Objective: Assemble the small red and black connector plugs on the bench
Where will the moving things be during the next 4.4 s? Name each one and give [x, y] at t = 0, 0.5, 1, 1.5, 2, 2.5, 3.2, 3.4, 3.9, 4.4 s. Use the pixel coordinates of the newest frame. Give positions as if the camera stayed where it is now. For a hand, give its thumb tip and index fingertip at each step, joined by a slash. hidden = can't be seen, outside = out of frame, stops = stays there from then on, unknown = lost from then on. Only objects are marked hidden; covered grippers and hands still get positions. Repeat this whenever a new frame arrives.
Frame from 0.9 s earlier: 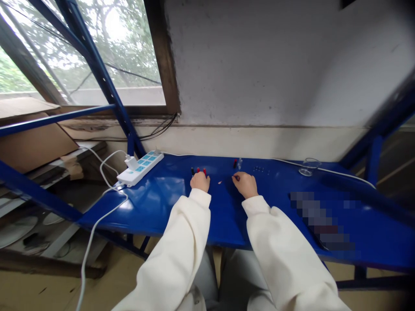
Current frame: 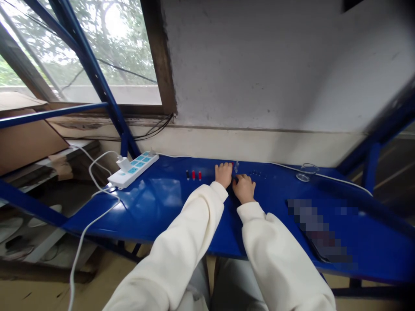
black connector plug: [224, 175] [221, 178] [218, 176] [218, 176] [219, 176] [221, 177] [211, 177] [207, 177] stops
left hand: [231, 170]/[231, 168] [225, 178]/[223, 176] [221, 177]/[219, 177] [219, 176]/[217, 175] [218, 174]/[216, 174] [221, 175]/[219, 174] [216, 177]/[215, 178] [209, 180]/[207, 179] stops
right hand: [236, 180]/[236, 176] [232, 177]/[233, 172] [230, 179]/[230, 175] [236, 172]/[234, 171] [237, 171]/[236, 172] [230, 172]/[230, 174] [226, 174]/[226, 176] [224, 176]/[225, 176] [224, 176]/[226, 177] [228, 175]/[229, 176]

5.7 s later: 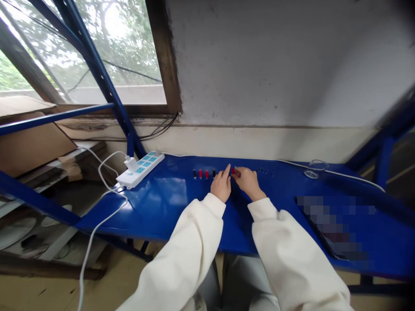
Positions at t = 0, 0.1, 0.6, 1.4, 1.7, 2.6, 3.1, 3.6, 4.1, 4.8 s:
red connector plug: [235, 172] [234, 174] [228, 173] [231, 176] [231, 176] [221, 172] stops
left hand: [230, 178]/[231, 167] [230, 178]/[232, 170] [228, 173]/[228, 171] [233, 175]/[232, 174] [232, 175]/[231, 173] [215, 169]/[218, 172] [229, 179]/[227, 187] [229, 180]/[227, 187] [229, 180]/[227, 187] [223, 175]/[219, 169]
right hand: [234, 175]/[236, 176] [235, 176]/[235, 177] [233, 177]/[233, 179] [235, 177]/[232, 175] [232, 178]/[231, 176] [220, 180]/[222, 176] [236, 179]/[236, 182] stops

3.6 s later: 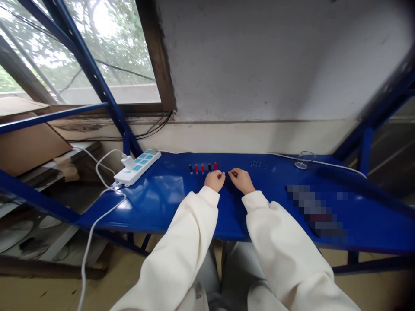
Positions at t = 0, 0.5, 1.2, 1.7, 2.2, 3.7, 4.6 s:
red connector plug: [215, 166] [215, 166] [215, 167] [215, 166] [224, 169] stops
left hand: [224, 173]/[222, 181] [224, 173]/[222, 180] [218, 169]/[214, 164] [219, 167]/[214, 162] [224, 166]/[224, 167] stops

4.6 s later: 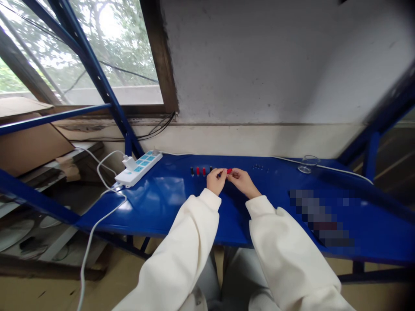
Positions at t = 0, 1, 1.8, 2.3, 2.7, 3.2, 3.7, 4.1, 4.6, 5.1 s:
black connector plug: [211, 169] [211, 169] [211, 169] [211, 170] [211, 170] [222, 169] [224, 169] stops
red connector plug: [229, 171] [233, 162] stops
clear plastic plug sleeve: [224, 170] hidden [237, 160] stops
left hand: [225, 171]/[228, 171] [230, 177]/[233, 180] [230, 177]/[232, 180] [219, 173]/[210, 162] [218, 172]/[209, 164] [222, 167]/[223, 168] [225, 168]/[225, 169] [223, 167]/[224, 168] [224, 168]/[224, 168] [221, 166]/[221, 172]
right hand: [227, 176]/[228, 176] [233, 165]/[235, 166] [235, 167]/[236, 167] [238, 171]/[241, 169] [231, 175]/[233, 180] [232, 170]/[230, 178] [234, 168]/[232, 176] [232, 170]/[230, 173] stops

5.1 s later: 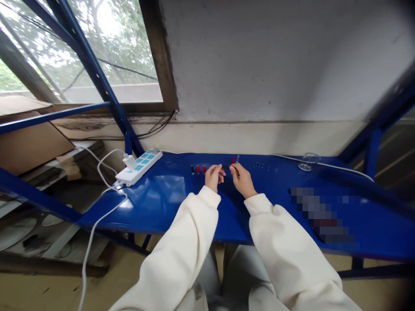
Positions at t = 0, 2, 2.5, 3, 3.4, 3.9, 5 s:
black connector plug: [225, 168] [223, 170] [228, 172] [234, 166] stops
clear plastic plug sleeve: hidden [226, 168] hidden hidden hidden [237, 162] [237, 163]
right hand: [232, 169]/[229, 169] [224, 175]/[224, 175] [228, 174]/[230, 175] [235, 168]/[236, 169] [234, 165]/[235, 166] [237, 167]/[238, 166] [234, 173]/[237, 175]

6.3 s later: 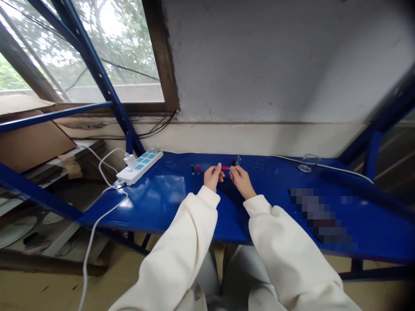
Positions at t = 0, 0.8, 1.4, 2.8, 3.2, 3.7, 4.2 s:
red connector plug: [224, 168] [224, 166] [222, 167] [233, 165] stops
left hand: [221, 164]/[221, 171] [227, 167]/[226, 165] [227, 167]/[224, 168] [235, 168]/[234, 170] [235, 168]/[232, 169] [219, 169]/[213, 157] [212, 171]/[206, 162]
right hand: [233, 167]/[231, 176] [232, 169]/[231, 167] [241, 172]/[242, 171] [238, 170]/[240, 171] [238, 170]/[240, 171] [238, 170]/[241, 174] [231, 172]/[234, 179]

